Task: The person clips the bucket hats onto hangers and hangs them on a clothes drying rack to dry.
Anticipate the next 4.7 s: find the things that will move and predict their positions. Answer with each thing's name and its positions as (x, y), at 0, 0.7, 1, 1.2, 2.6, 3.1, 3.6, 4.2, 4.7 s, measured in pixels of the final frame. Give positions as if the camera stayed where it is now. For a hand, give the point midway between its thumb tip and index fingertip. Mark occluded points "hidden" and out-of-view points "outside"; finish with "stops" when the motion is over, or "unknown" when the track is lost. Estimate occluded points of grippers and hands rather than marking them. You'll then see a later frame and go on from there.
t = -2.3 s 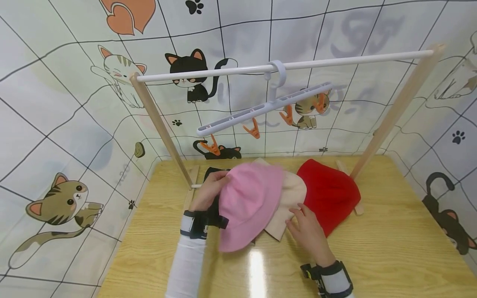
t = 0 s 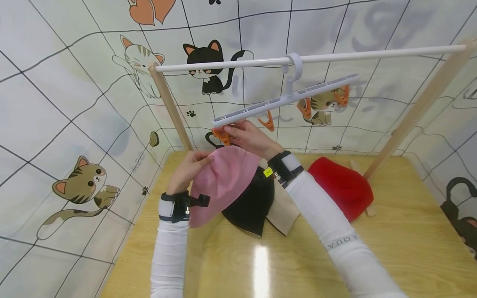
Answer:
pink bucket hat: (222, 180) (219, 176) (218, 171) (218, 170) (221, 168) (220, 168) (215, 164) (209, 161) (202, 160)
gray hanger with orange clips: (287, 99) (286, 101) (285, 101) (282, 101) (281, 99) (276, 97) (272, 97) (261, 99) (251, 99)
left hand: (218, 159) (217, 151) (218, 149) (218, 149) (217, 145) (214, 145) (208, 143) (199, 141) (191, 138)
right hand: (223, 127) (217, 123) (216, 121) (216, 122) (218, 124) (229, 133) (239, 155) (246, 174) (251, 184)

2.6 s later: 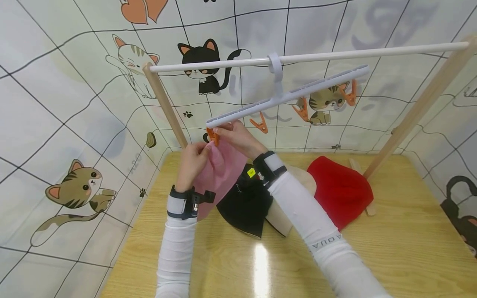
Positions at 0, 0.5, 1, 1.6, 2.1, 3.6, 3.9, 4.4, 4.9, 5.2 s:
pink bucket hat: (218, 172) (216, 171) (211, 167) (205, 164) (198, 163) (198, 165) (199, 167) (201, 171) (202, 167) (202, 167)
gray hanger with orange clips: (279, 99) (274, 97) (270, 97) (259, 99) (249, 99) (236, 96) (238, 95) stops
left hand: (214, 147) (211, 147) (205, 145) (195, 142) (187, 139) (185, 145) (189, 145) (190, 143) (212, 148) (231, 154)
right hand: (215, 126) (226, 134) (236, 156) (244, 175) (250, 186) (259, 204) (259, 204) (259, 205) (262, 205) (264, 204)

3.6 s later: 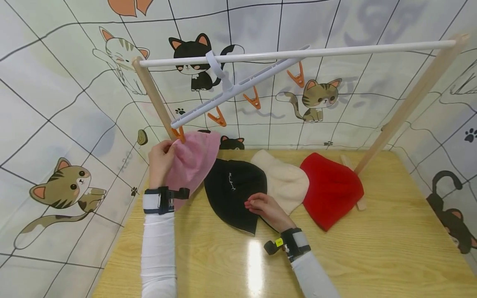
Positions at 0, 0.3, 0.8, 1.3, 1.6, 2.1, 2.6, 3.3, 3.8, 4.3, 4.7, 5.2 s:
left hand: (178, 143) (181, 142) (182, 141) (205, 145) (224, 151) (240, 157) (251, 160) (250, 160) (251, 166) (249, 169) (247, 167) (248, 160)
right hand: (253, 201) (252, 201) (253, 202) (255, 202) (258, 202) (260, 202) (262, 204) (263, 204) (264, 204) (265, 205) (266, 205) (275, 202)

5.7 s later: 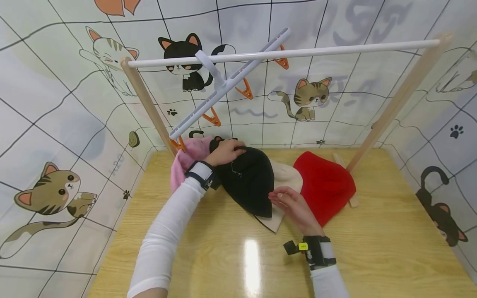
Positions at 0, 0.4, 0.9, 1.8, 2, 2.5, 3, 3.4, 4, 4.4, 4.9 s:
black bucket hat: (246, 177) (246, 177) (246, 177) (253, 167) (250, 167) (240, 168) (233, 172) (230, 175) (224, 179) stops
gray hanger with orange clips: (222, 89) (222, 89) (222, 89) (222, 89) (222, 89) (222, 89) (222, 89) (222, 89) (221, 88) (223, 89) (232, 91)
left hand: (248, 151) (251, 144) (256, 138) (248, 143) (246, 143) (236, 145) (227, 151) (227, 153) (226, 157) stops
right hand: (279, 193) (277, 196) (277, 198) (275, 196) (272, 192) (265, 184) (254, 162) (235, 125) (215, 105) stops

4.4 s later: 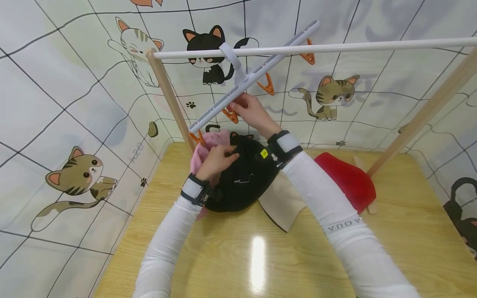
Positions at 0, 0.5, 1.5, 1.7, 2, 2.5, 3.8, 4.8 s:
black bucket hat: (241, 175) (243, 175) (240, 166) (240, 165) (242, 162) (241, 160) (239, 158) (245, 156)
gray hanger with orange clips: (244, 84) (252, 87) (256, 88) (256, 89) (257, 89) (257, 89) (255, 85) (255, 85)
left hand: (242, 155) (239, 155) (239, 139) (241, 138) (243, 135) (241, 132) (236, 132) (238, 136)
right hand: (233, 102) (236, 103) (240, 104) (240, 104) (242, 104) (242, 105) (273, 118) (288, 84)

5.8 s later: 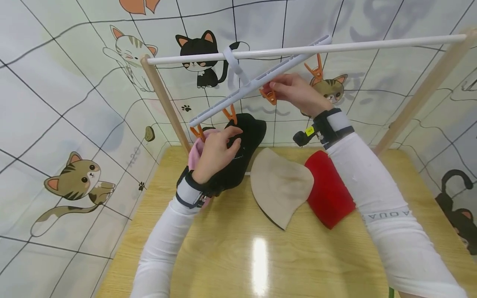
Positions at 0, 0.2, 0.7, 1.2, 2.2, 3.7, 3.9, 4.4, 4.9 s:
cream bucket hat: (280, 186) (280, 186) (280, 186) (280, 186) (280, 183) (273, 182) (273, 182) (273, 182) (267, 185)
gray hanger with orange clips: (248, 88) (246, 90) (241, 92) stops
left hand: (243, 135) (252, 141) (263, 154) (283, 166) (301, 189) (289, 211) (288, 209) (286, 210) (269, 211)
right hand: (269, 85) (269, 88) (265, 94) (264, 98) (264, 102) stops

